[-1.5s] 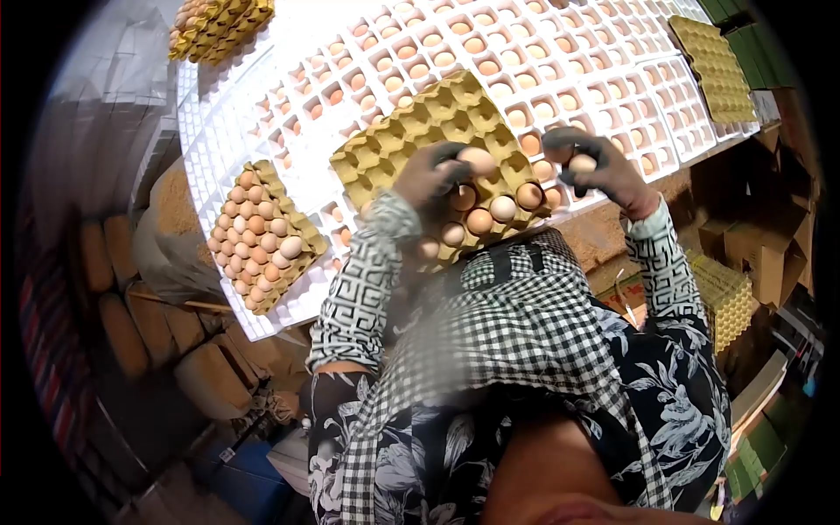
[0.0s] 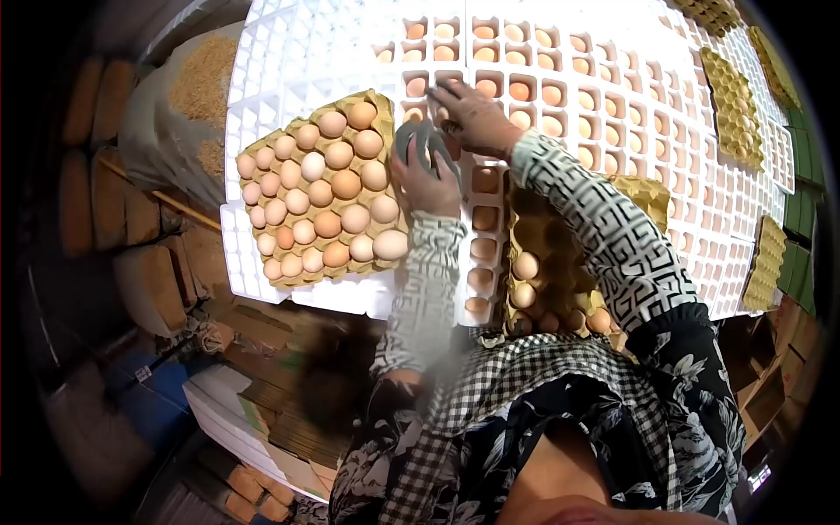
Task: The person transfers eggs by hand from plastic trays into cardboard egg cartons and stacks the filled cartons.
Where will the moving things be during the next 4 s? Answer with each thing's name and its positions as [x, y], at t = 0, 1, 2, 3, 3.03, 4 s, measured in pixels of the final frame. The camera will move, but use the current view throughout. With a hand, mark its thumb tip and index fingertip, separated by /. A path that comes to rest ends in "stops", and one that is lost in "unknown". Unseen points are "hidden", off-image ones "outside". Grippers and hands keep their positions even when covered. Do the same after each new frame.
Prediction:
pale egg: hidden [521, 253] [377, 332] hidden hidden hidden
brown egg: hidden [630, 325] [529, 343] hidden hidden hidden
left hand: [433, 152]/[412, 133] [514, 263]/[518, 231] [384, 332]/[374, 327] [346, 283]/[322, 270] [348, 284]/[324, 272] [437, 147]/[425, 117]
right hand: [446, 122]/[431, 93] [626, 325]/[629, 300] [544, 350]/[533, 329] [387, 341]/[364, 329] [405, 339]/[384, 326] [635, 218]/[636, 178]

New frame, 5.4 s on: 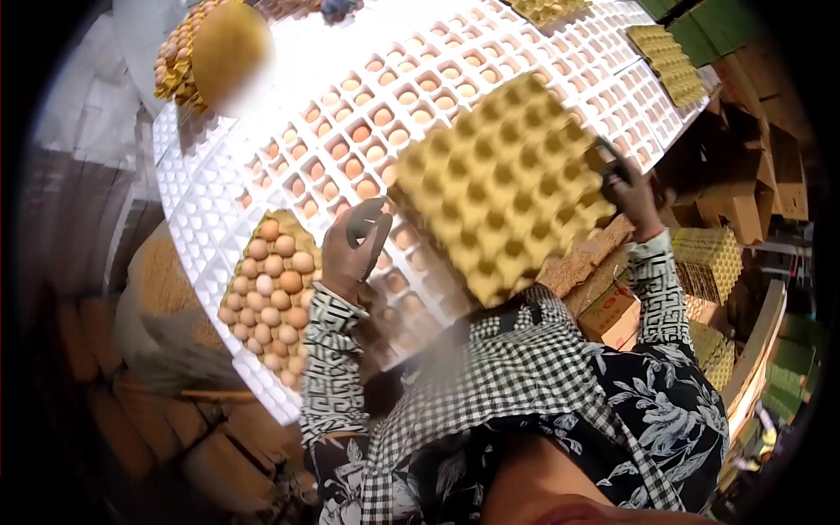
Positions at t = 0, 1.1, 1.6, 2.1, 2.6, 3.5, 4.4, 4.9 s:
yellow cardboard egg tray: [501, 186] [607, 155] stops
yellow cardboard egg tray: [273, 297] [280, 305] [274, 321] [504, 252] [498, 258] stops
pair of brown eggs: hidden hidden hidden [399, 230] [398, 236] [394, 202] [243, 238] [186, 296]
pair of brown eggs: hidden hidden hidden [559, 170] [555, 167] [590, 150] [254, 240] hidden
left hand: [379, 220]/[375, 208] [263, 276]/[257, 270] [253, 289]/[253, 277] [431, 296]/[428, 280] [413, 261]/[383, 220] [408, 218]/[404, 168] [244, 249]/[233, 238] [169, 300]/[170, 292]
right hand: [608, 178]/[603, 150] [290, 257]/[299, 253] [311, 275]/[319, 266] [590, 195]/[557, 195] [544, 165]/[542, 139] [598, 137]/[570, 121] [254, 250]/[266, 221] [201, 266]/[196, 265]

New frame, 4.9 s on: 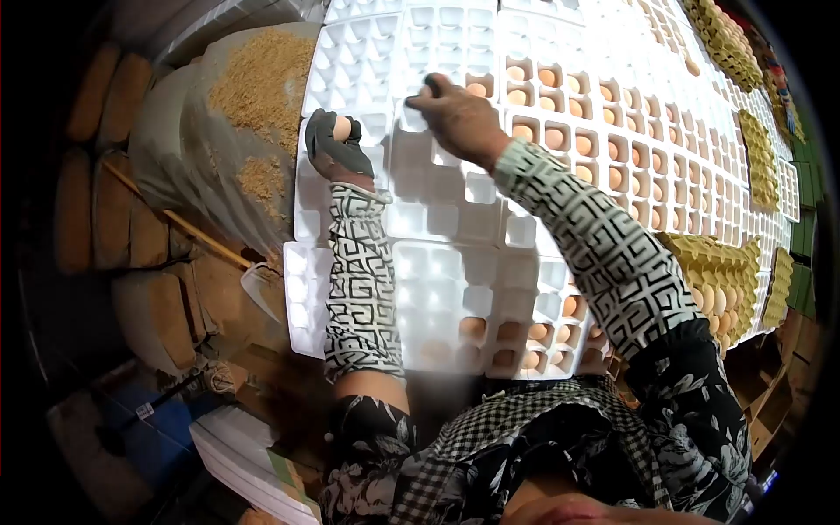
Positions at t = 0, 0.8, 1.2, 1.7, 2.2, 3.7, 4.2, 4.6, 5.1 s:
pair of brown eggs: [341, 129] [433, 148] hidden hidden hidden hidden hidden hidden hidden
pair of brown eggs: hidden hidden hidden [673, 290] [663, 297] [417, 115] hidden hidden hidden
pair of brown eggs: hidden hidden hidden [705, 279] [748, 310] hidden hidden hidden hidden
pair of brown eggs: hidden hidden hidden hidden hidden hidden hidden [736, 271] [742, 302]
left hand: [324, 118]/[324, 110] [449, 137]/[445, 118] [660, 305]/[676, 278] [677, 296]/[676, 266] [673, 309]/[676, 279] [442, 125]/[436, 108] [690, 311]/[708, 288] [742, 287]/[742, 261] [749, 314]/[752, 271]
right hand: [425, 110]/[411, 104] [794, 214]/[792, 181] [696, 294]/[705, 266] [707, 284]/[711, 261] [745, 317]/[744, 283] [526, 184]/[514, 168] [725, 282]/[729, 264] [753, 324]/[756, 304] [766, 342]/[771, 313]

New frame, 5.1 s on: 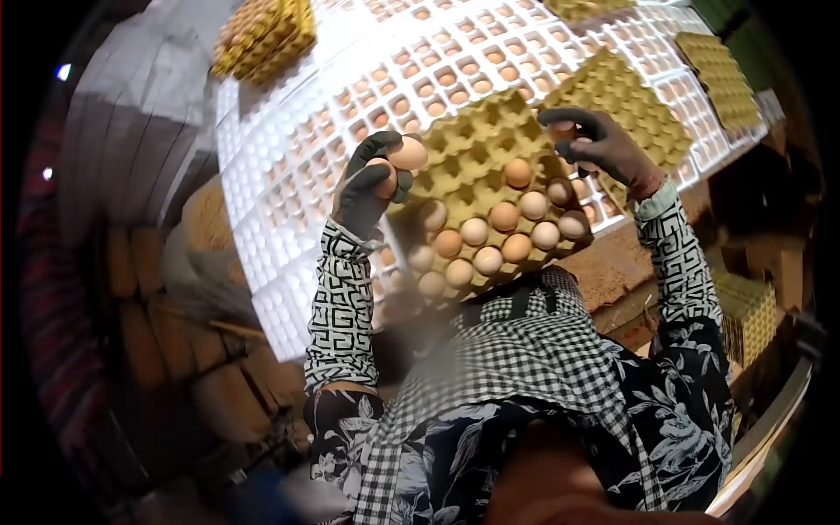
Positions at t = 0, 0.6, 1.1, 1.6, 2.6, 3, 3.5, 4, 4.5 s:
pair of brown eggs: [396, 163] [317, 248] [265, 256] [268, 242] hidden hidden hidden hidden hidden
pair of brown eggs: [567, 134] [441, 190] [301, 239] hidden hidden hidden hidden hidden hidden
pair of pale eggs: hidden hidden hidden hidden hidden [427, 249] [375, 265] [374, 271] [317, 264]
pair of brown eggs: hidden hidden hidden hidden hidden [499, 212] [505, 243] [445, 272] [346, 229]
left hand: [389, 168]/[396, 131] [327, 247]/[315, 231] [268, 248]/[266, 243] [265, 242]/[258, 236] [464, 249]/[463, 217] [431, 263]/[421, 239] [377, 268]/[374, 244] [389, 286]/[368, 262] [331, 265]/[310, 251]
right hand: [565, 147]/[542, 113] [448, 212]/[440, 171] [308, 247]/[301, 233] [277, 238]/[271, 228] [493, 225]/[470, 204] [508, 210]/[503, 199] [503, 226]/[480, 213] [454, 282]/[448, 271] [355, 239]/[349, 238]

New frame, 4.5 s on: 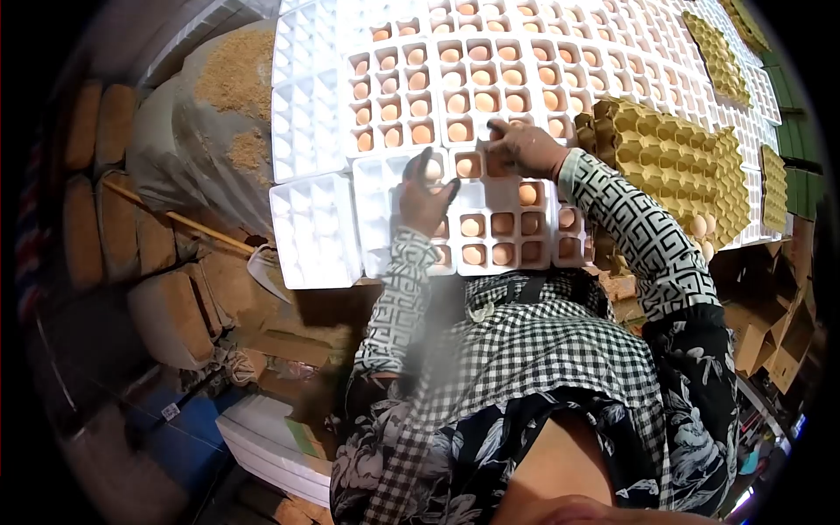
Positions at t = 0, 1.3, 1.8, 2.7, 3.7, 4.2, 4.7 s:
yellow cardboard egg tray: [656, 177] [656, 177] [656, 177] [656, 177] [656, 177] [656, 177] [717, 174]
pair of pale eggs: hidden [752, 256] [751, 238] [506, 283] hidden hidden hidden
brown egg: hidden [697, 248] [699, 246] [368, 212] hidden hidden hidden
pale egg: hidden [659, 230] [659, 230] [659, 230] [635, 232] [622, 233] [427, 186]
left hand: [455, 181]/[427, 148] [697, 256]/[698, 229] [694, 253]/[705, 228] [378, 217]/[362, 207] [465, 183]/[457, 157] [686, 263]/[690, 233] [518, 198]/[506, 189]
right hand: [506, 161]/[497, 156] [758, 242]/[751, 227] [755, 236]/[749, 216] [517, 298]/[502, 258] [654, 250]/[661, 218] [675, 274]/[695, 239] [757, 246]/[762, 228]

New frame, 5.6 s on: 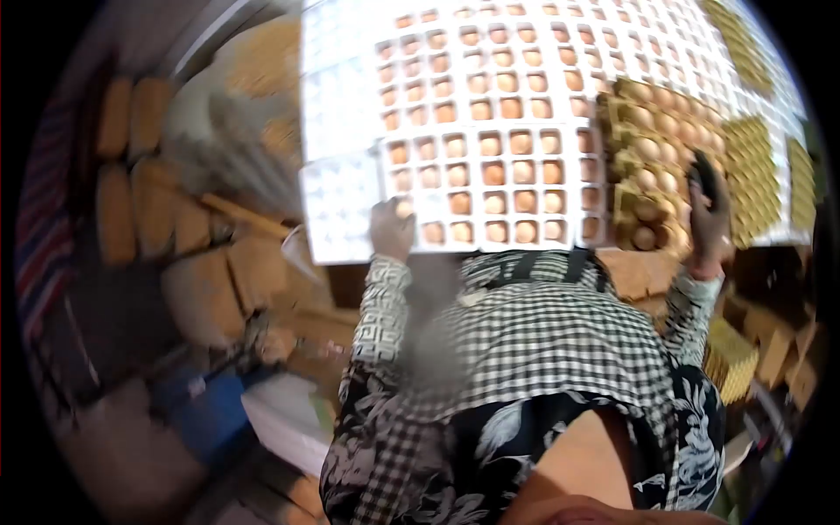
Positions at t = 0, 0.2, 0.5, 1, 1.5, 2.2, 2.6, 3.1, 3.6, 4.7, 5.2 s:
small white foam egg tray: [340, 207] [340, 207] [340, 207] [340, 207] [340, 207] [340, 207] [340, 207] [346, 213] [356, 198] [535, 164] [535, 164]
pale egg: [403, 207] [400, 190] hidden hidden hidden hidden hidden hidden hidden hidden hidden
pair of brown eggs: hidden hidden hidden [638, 105] [650, 88] [296, 174] [281, 202] [316, 202] hidden hidden hidden
pair of brown eggs: hidden hidden hidden [724, 144] [673, 94] [654, 76] [332, 173] [334, 194] hidden hidden hidden
left hand: [408, 216]/[394, 197] [433, 190]/[417, 170] [638, 152]/[639, 120] [639, 115]/[629, 84] [642, 93]/[635, 75] [316, 172]/[297, 166] [303, 185]/[287, 176] [312, 193]/[305, 186] [350, 190]/[333, 179] [712, 108]/[705, 95] [722, 126]/[727, 86]
right hand: [692, 177]/[698, 154] [687, 181]/[695, 158] [666, 161]/[673, 139] [731, 151]/[722, 125] [682, 97]/[682, 81] [661, 83]/[659, 61] [342, 180]/[336, 171] [342, 213]/[332, 207] [545, 149]/[556, 122] [753, 139]/[749, 119] [743, 134]/[744, 117]

